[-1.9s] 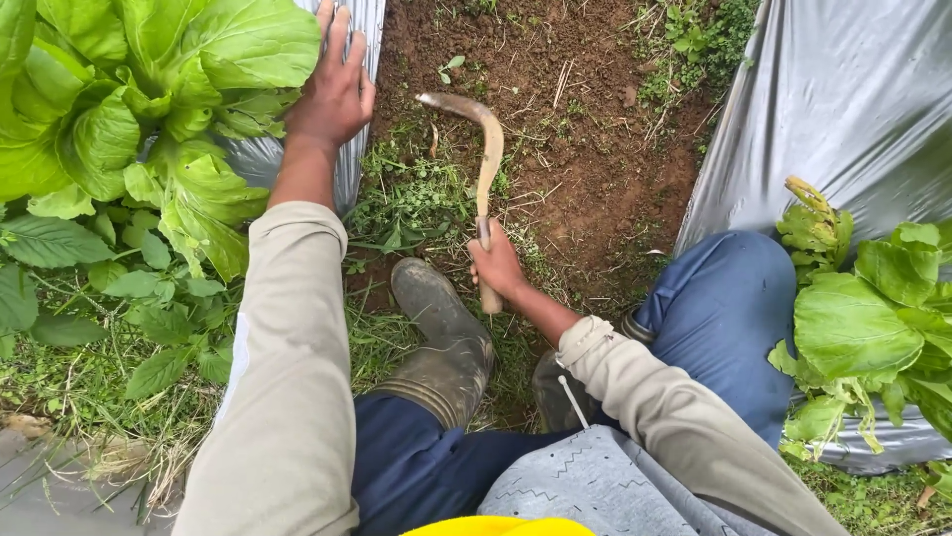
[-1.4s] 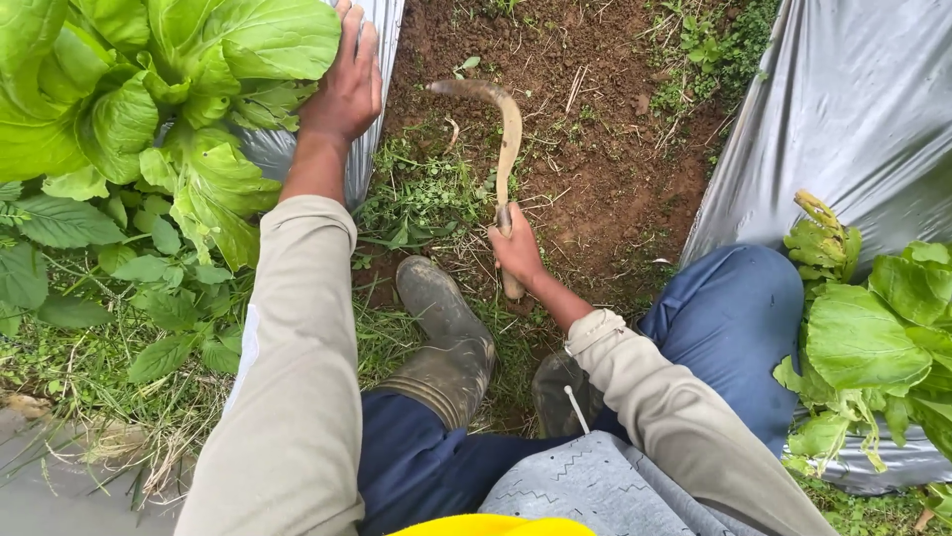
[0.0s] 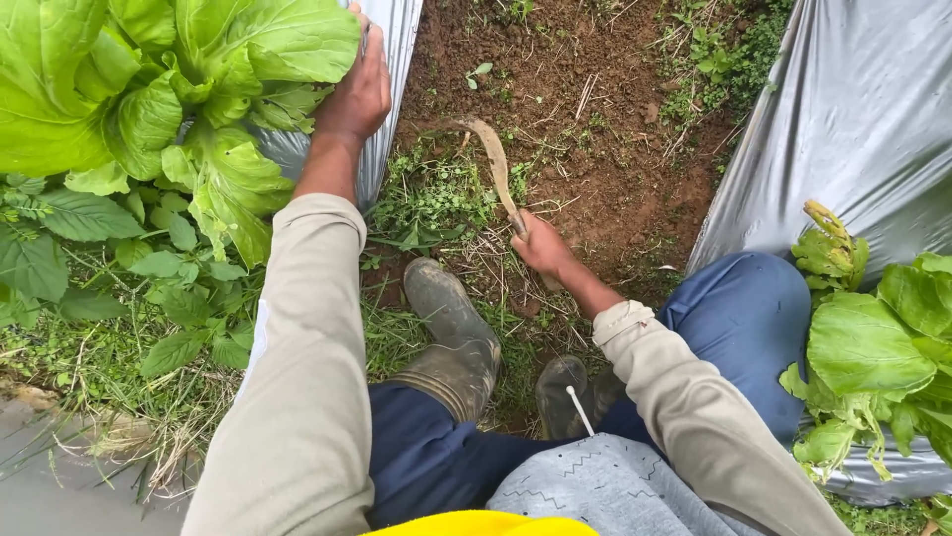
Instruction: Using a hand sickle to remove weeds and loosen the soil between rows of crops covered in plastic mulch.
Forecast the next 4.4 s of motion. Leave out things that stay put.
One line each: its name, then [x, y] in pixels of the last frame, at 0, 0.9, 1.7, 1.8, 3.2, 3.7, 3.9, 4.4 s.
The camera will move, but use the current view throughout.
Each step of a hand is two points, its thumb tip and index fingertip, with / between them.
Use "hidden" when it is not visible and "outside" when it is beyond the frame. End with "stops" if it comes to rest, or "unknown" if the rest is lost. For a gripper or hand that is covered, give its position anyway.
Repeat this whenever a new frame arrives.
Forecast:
hand sickle with wooden handle: [501, 182] [521, 156] [542, 160] [551, 153] [530, 192] stops
left hand: [377, 68]/[365, 12] [380, 65]/[380, 24] [382, 65]/[377, 23] [384, 62]/[372, 17] [426, 235]/[425, 235] [410, 162]/[393, 172] [407, 165]/[399, 161] [407, 190]/[390, 193]
right hand: [515, 241]/[511, 230] [506, 217]/[503, 212] [524, 224]/[525, 222] [519, 217]/[520, 212] [538, 254]/[541, 242] stops

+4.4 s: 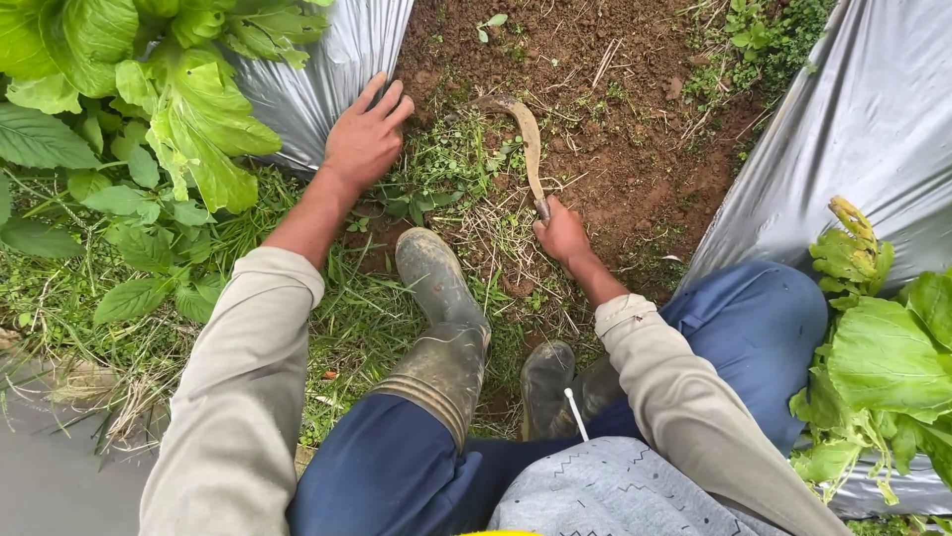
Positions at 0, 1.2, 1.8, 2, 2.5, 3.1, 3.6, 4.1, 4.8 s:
hand sickle with wooden handle: [533, 165] [504, 155] [526, 155] [546, 158] [515, 147] [506, 158] [531, 122] [638, 73] [612, 58]
left hand: [399, 147]/[380, 150] [446, 243]/[461, 210] [467, 233]/[460, 199] [468, 229]/[453, 184] [466, 228]/[454, 189] [468, 228]/[456, 188] [466, 228]/[457, 188] [459, 227]/[461, 189] [390, 97]/[405, 68]
right hand: [540, 229]/[540, 219] [523, 211]/[523, 199] [531, 216]/[531, 208] [550, 227]/[556, 213] [520, 209]/[520, 198] [511, 218]/[516, 200] [525, 188]/[524, 177] [579, 134]/[589, 117] [596, 148]/[609, 123]

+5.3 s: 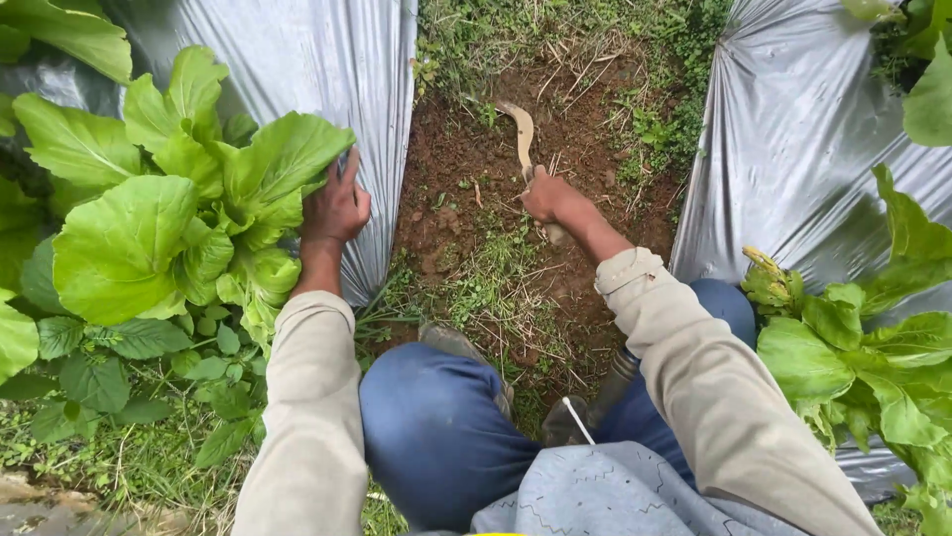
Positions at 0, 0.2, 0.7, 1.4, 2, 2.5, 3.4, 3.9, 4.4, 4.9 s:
hand sickle with wooden handle: [524, 152] [522, 198] [584, 263] [539, 303] [550, 205] [615, 254] [609, 324] [637, 216] [628, 292] [576, 320]
left hand: [361, 191]/[362, 147] [362, 192]/[362, 150] [359, 189]/[359, 150] [358, 188]/[360, 149] [362, 189]/[362, 149] [362, 186]/[362, 146] [359, 185]/[361, 146] [360, 186]/[363, 148] [356, 184]/[356, 144] [384, 178]/[360, 152]
right hand: [517, 208]/[533, 198] [526, 252]/[540, 234] [619, 309]/[617, 290] [560, 343]/[559, 326] [557, 261]/[564, 241] [637, 282]/[641, 279] [651, 359]/[639, 341] [645, 267]/[652, 243] [661, 329]/[644, 305] [608, 372]/[589, 327]

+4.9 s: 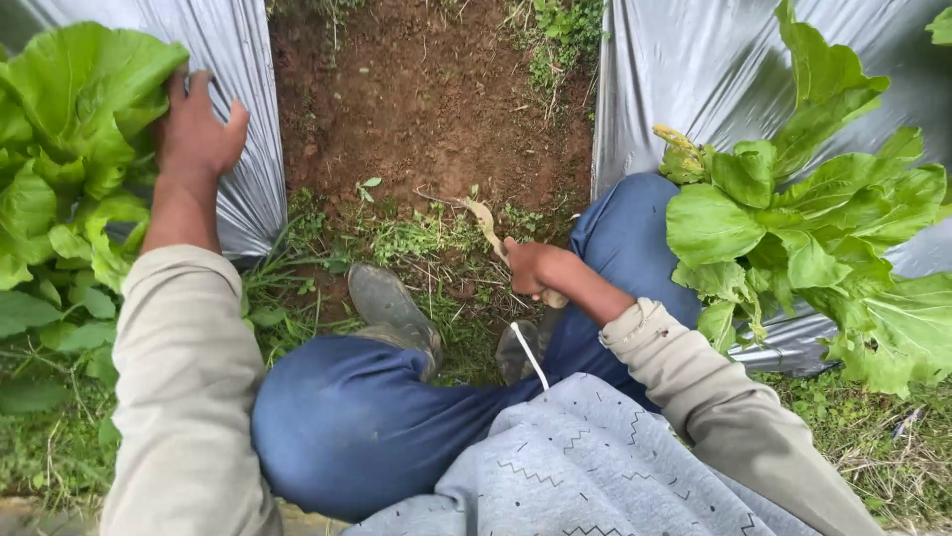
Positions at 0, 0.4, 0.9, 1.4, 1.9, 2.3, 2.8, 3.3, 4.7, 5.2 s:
hand sickle with wooden handle: [491, 235] [502, 316] [425, 170] [416, 278] [409, 276] [467, 120] [459, 285] [502, 201] [488, 271] [488, 275]
left hand: [240, 100]/[208, 74] [333, 144]/[315, 105] [330, 191]/[303, 145] [340, 178]/[311, 126] [353, 176]/[325, 130] [355, 180]/[324, 133] [374, 171]/[346, 122] [372, 168]/[348, 125] [402, 147]/[380, 94] [549, 13]/outside
right hand: [528, 282]/[508, 242] [545, 344]/[511, 307] [453, 215]/[449, 204] [473, 288]/[451, 288] [468, 290]/[438, 282] [506, 169]/[495, 156] [515, 308]/[479, 282] [544, 248]/[529, 223] [519, 319]/[515, 300] [510, 324]/[514, 318]

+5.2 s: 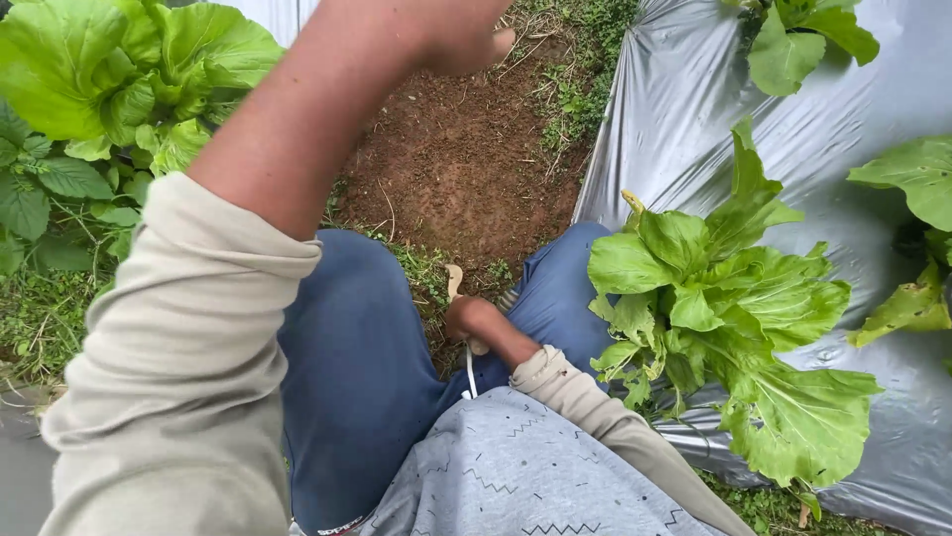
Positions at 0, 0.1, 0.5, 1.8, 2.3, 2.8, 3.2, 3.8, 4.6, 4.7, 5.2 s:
hand sickle with wooden handle: [454, 286] [457, 288] [468, 286] [453, 200] [467, 198] [467, 189] [476, 154] [452, 176] [615, 127] [616, 137] [626, 171]
right hand: [458, 334]/[465, 332] [464, 337]/[469, 329] [473, 327]/[478, 326] [449, 258]/[458, 241] [454, 254]/[455, 241] [447, 244]/[453, 237] [453, 187]/[470, 184] [438, 217]/[448, 221] [577, 177]/[595, 184] [573, 181]/[587, 188] [583, 208]/[600, 211]

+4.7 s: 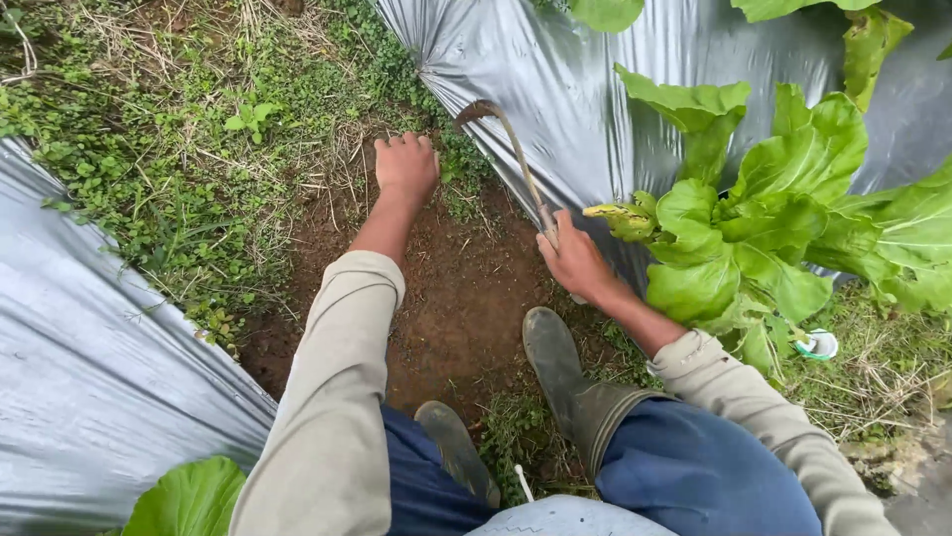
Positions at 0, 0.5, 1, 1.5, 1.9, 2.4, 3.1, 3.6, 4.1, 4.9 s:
hand sickle with wooden handle: [525, 170] [553, 176] [530, 126] [540, 121] [548, 123] [550, 123] [553, 129] [551, 130] [554, 132] [556, 135]
left hand: [437, 162]/[417, 152] [472, 156]/[444, 131] [456, 156]/[455, 158] [473, 162]/[457, 156] [464, 162]/[464, 166] [462, 175]/[450, 160] [457, 166]/[459, 178] [494, 184]/[480, 169] [472, 184]/[469, 180] [486, 195]/[469, 193]
right hand: [539, 242]/[550, 229] [560, 241]/[571, 224] [556, 199]/[567, 183] [568, 181]/[573, 167] [567, 176]/[571, 181] [569, 170]/[567, 169] stops

